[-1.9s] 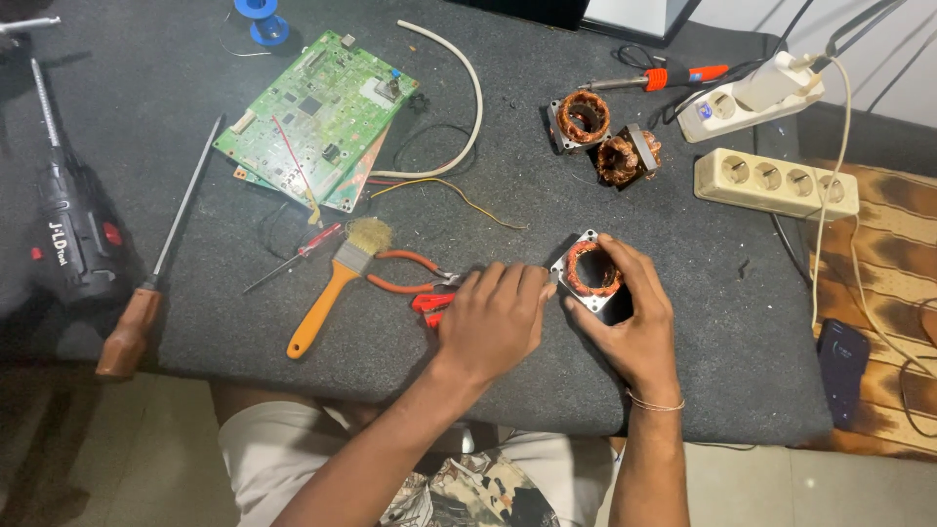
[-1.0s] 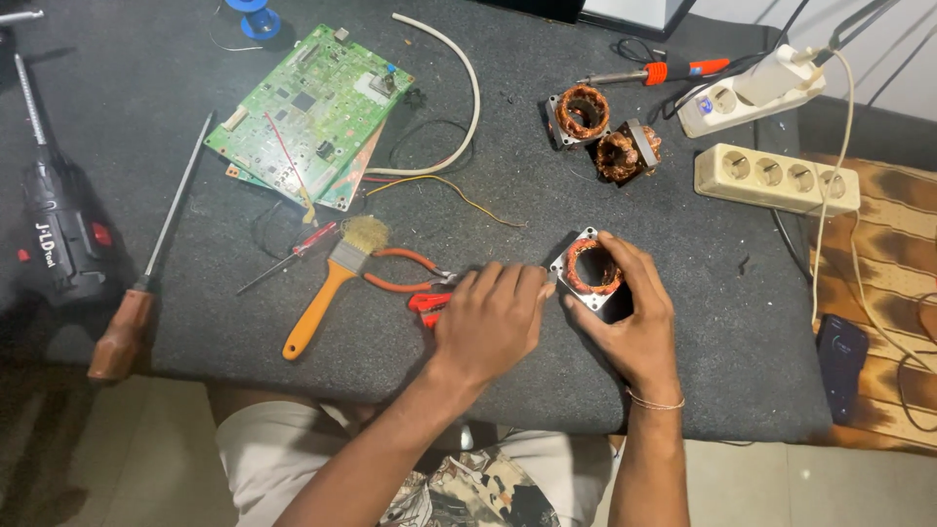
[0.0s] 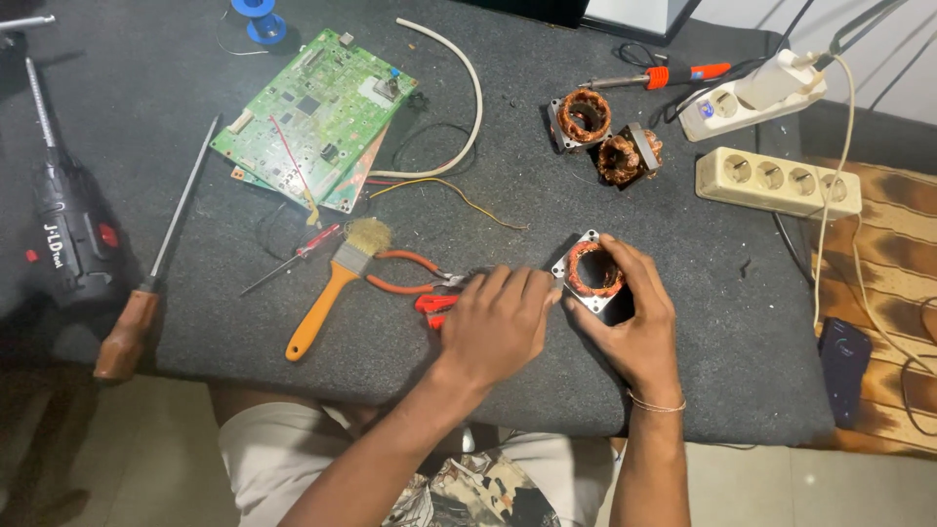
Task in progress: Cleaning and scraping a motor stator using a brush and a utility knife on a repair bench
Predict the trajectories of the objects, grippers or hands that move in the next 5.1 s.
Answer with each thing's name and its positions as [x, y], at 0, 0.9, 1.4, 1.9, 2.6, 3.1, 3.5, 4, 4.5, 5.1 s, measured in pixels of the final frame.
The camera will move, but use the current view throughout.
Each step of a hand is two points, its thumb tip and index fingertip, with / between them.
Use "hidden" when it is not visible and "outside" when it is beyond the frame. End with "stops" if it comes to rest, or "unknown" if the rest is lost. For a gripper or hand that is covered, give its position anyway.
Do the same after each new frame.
red utility knife: [486, 300] [485, 308] [490, 314] stops
left hand: [552, 293]/[543, 288] [550, 291]/[539, 295] [556, 301]/[546, 300] [562, 307]/[548, 308] [564, 310]/[552, 307] [563, 309]/[549, 311] [559, 309]/[542, 310] [556, 309]/[545, 308] [556, 306]/[543, 310] [559, 317]/[548, 319]

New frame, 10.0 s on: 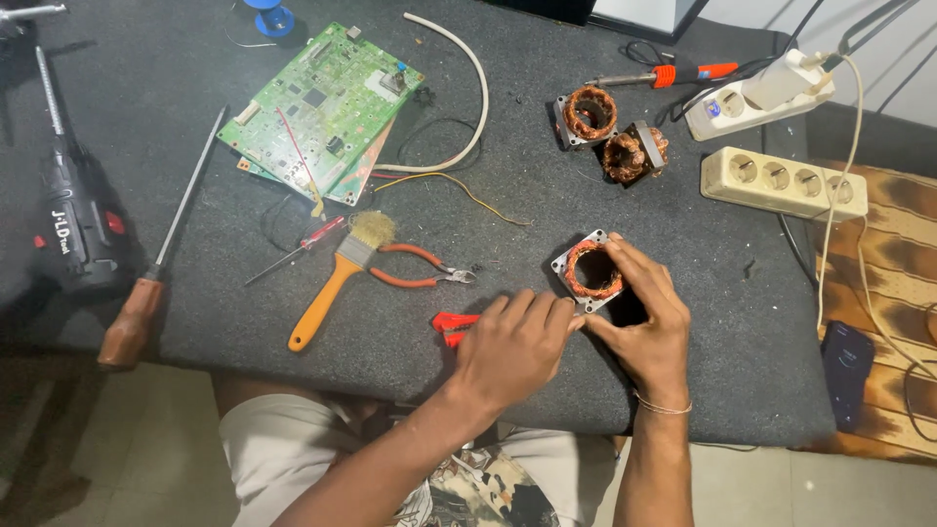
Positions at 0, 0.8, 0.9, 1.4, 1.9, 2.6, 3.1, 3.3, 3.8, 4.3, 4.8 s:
red utility knife: [505, 321] [502, 319] [503, 319] [502, 320] [502, 321] [500, 319] [496, 316] [496, 313] [490, 305] stops
left hand: [572, 315]/[559, 318] [568, 315]/[556, 316] [569, 316]/[558, 317] [569, 317]/[556, 320] [573, 316]/[556, 319] [570, 316]/[555, 317] [565, 312]/[550, 315] [566, 307]/[550, 306] [561, 298]/[544, 300] [559, 296]/[541, 298] [554, 287]/[536, 289]

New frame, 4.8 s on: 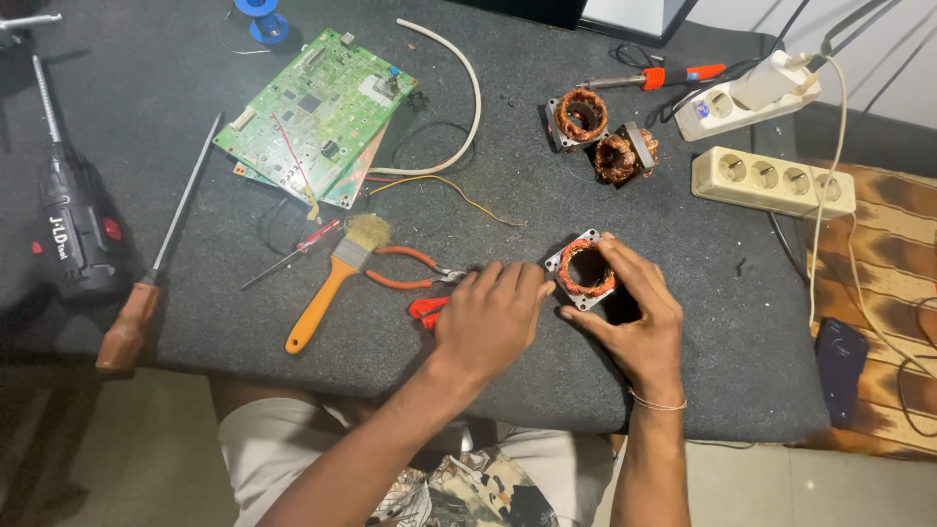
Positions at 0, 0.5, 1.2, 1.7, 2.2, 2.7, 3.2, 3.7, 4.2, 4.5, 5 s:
red utility knife: [480, 299] [476, 295] [476, 295] [475, 294] [477, 296] [486, 305] [492, 309] [494, 311] stops
left hand: [547, 284]/[530, 287] [544, 280]/[527, 283] [544, 279]/[525, 284] [543, 279]/[524, 284] [546, 281]/[527, 286] [554, 297]/[539, 300] [559, 305]/[545, 307] [562, 309]/[545, 311] [565, 308]/[550, 310] stops

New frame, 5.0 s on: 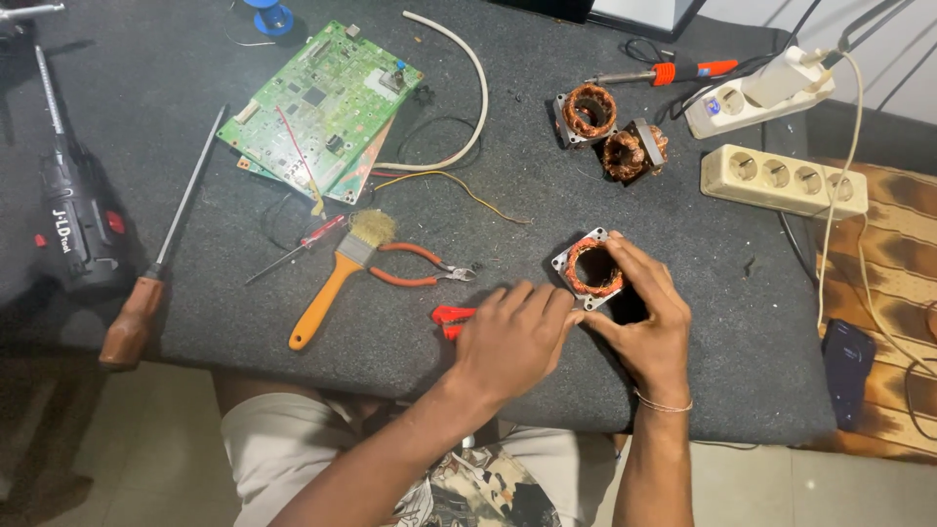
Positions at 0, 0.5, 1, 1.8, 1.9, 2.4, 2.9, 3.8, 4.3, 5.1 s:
red utility knife: [505, 313] [509, 314] [506, 312] [508, 310] [510, 311] [505, 309] [501, 310] [477, 296] [473, 294] [490, 307]
square motor stator with copper windings: [593, 269] [594, 268] [596, 269] [594, 270] [595, 268] [593, 267] [594, 268] [595, 268] [593, 273] [604, 293]
left hand: [575, 313]/[560, 312] [581, 318]/[566, 315] [576, 312]/[560, 311] [576, 312]/[562, 308] [576, 314]/[564, 311] [576, 312]/[559, 309] [573, 311]/[555, 308] [548, 297]/[531, 285] [542, 296]/[531, 282] [561, 319]/[551, 308]

